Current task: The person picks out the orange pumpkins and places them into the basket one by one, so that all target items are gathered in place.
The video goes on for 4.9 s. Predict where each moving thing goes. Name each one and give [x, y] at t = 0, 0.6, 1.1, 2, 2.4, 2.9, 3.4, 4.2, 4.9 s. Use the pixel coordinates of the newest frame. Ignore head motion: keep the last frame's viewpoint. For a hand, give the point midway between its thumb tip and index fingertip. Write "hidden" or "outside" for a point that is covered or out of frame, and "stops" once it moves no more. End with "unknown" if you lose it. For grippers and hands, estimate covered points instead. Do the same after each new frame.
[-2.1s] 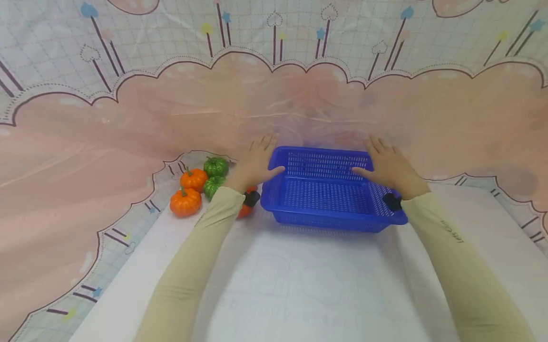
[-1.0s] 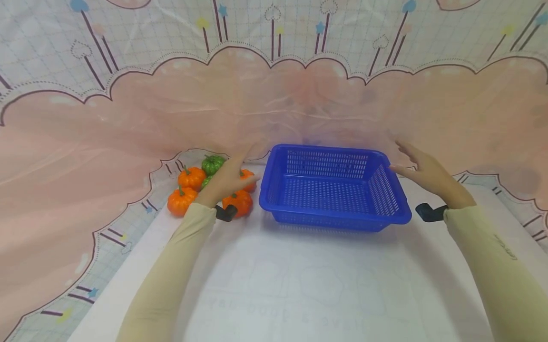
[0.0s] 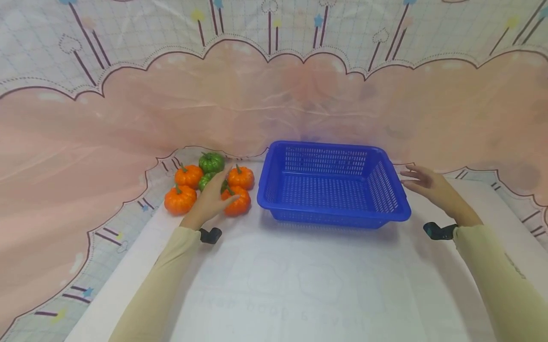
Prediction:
left hand: [230, 180] [228, 188] [226, 191] stops
right hand: [399, 174] [398, 182] [393, 185] [396, 188] stops

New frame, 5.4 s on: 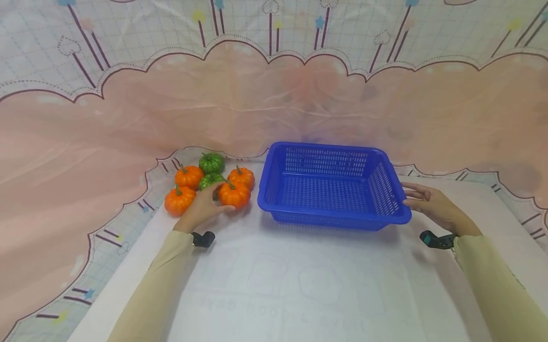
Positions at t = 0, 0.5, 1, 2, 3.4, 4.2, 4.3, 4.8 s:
orange pumpkin: [235, 195] [230, 183] [238, 163] [264, 150] [309, 157] [341, 172] [344, 174] [354, 182]
left hand: [225, 195] [221, 181] [229, 162] [254, 149] [301, 156] [332, 170] [334, 172] [345, 179]

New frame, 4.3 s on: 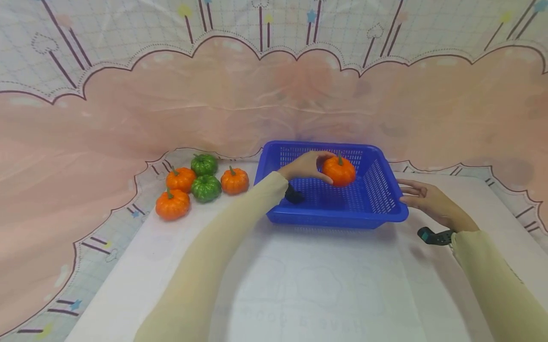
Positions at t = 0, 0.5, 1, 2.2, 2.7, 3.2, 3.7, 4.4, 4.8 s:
orange pumpkin: [339, 172] [350, 180] [354, 184] [356, 198] stops
left hand: [330, 170] [340, 177] [344, 181] [349, 195] stops

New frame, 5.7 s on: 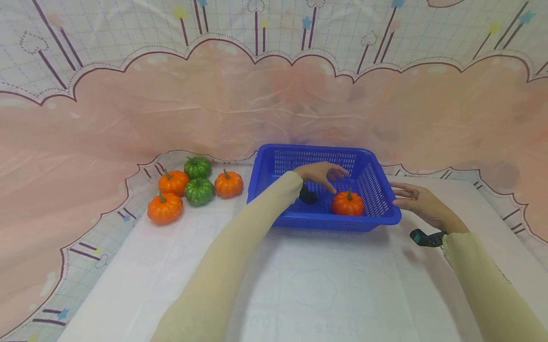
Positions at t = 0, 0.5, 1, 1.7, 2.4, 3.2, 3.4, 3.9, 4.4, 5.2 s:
left hand: [336, 184] [333, 179] [329, 174] [294, 164] [252, 163] [217, 168] [216, 170] [217, 175] stops

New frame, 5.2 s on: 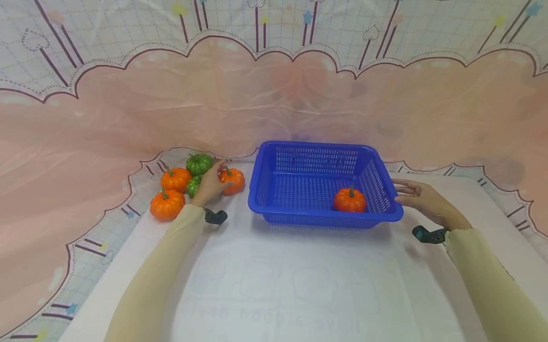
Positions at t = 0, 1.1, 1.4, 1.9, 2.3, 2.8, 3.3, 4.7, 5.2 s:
left hand: [222, 171] [226, 173] [226, 173] [231, 175] [231, 176] [230, 179] stops

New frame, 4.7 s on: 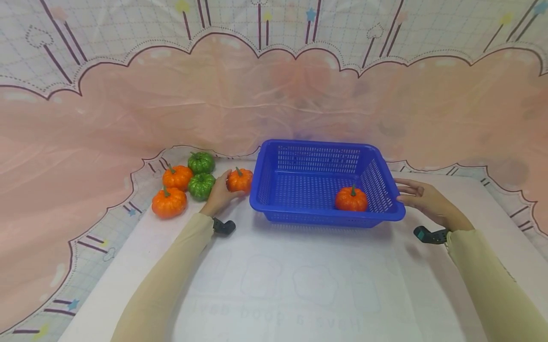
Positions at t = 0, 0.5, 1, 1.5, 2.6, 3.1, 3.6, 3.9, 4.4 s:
orange pumpkin: [240, 181] [240, 181] [241, 180] [240, 178] [231, 168] [227, 163] [224, 159] [226, 157] [231, 153]
left hand: [231, 180] [233, 180] [233, 180] [232, 177] [222, 167] [218, 163] [216, 157] [217, 155] [223, 151]

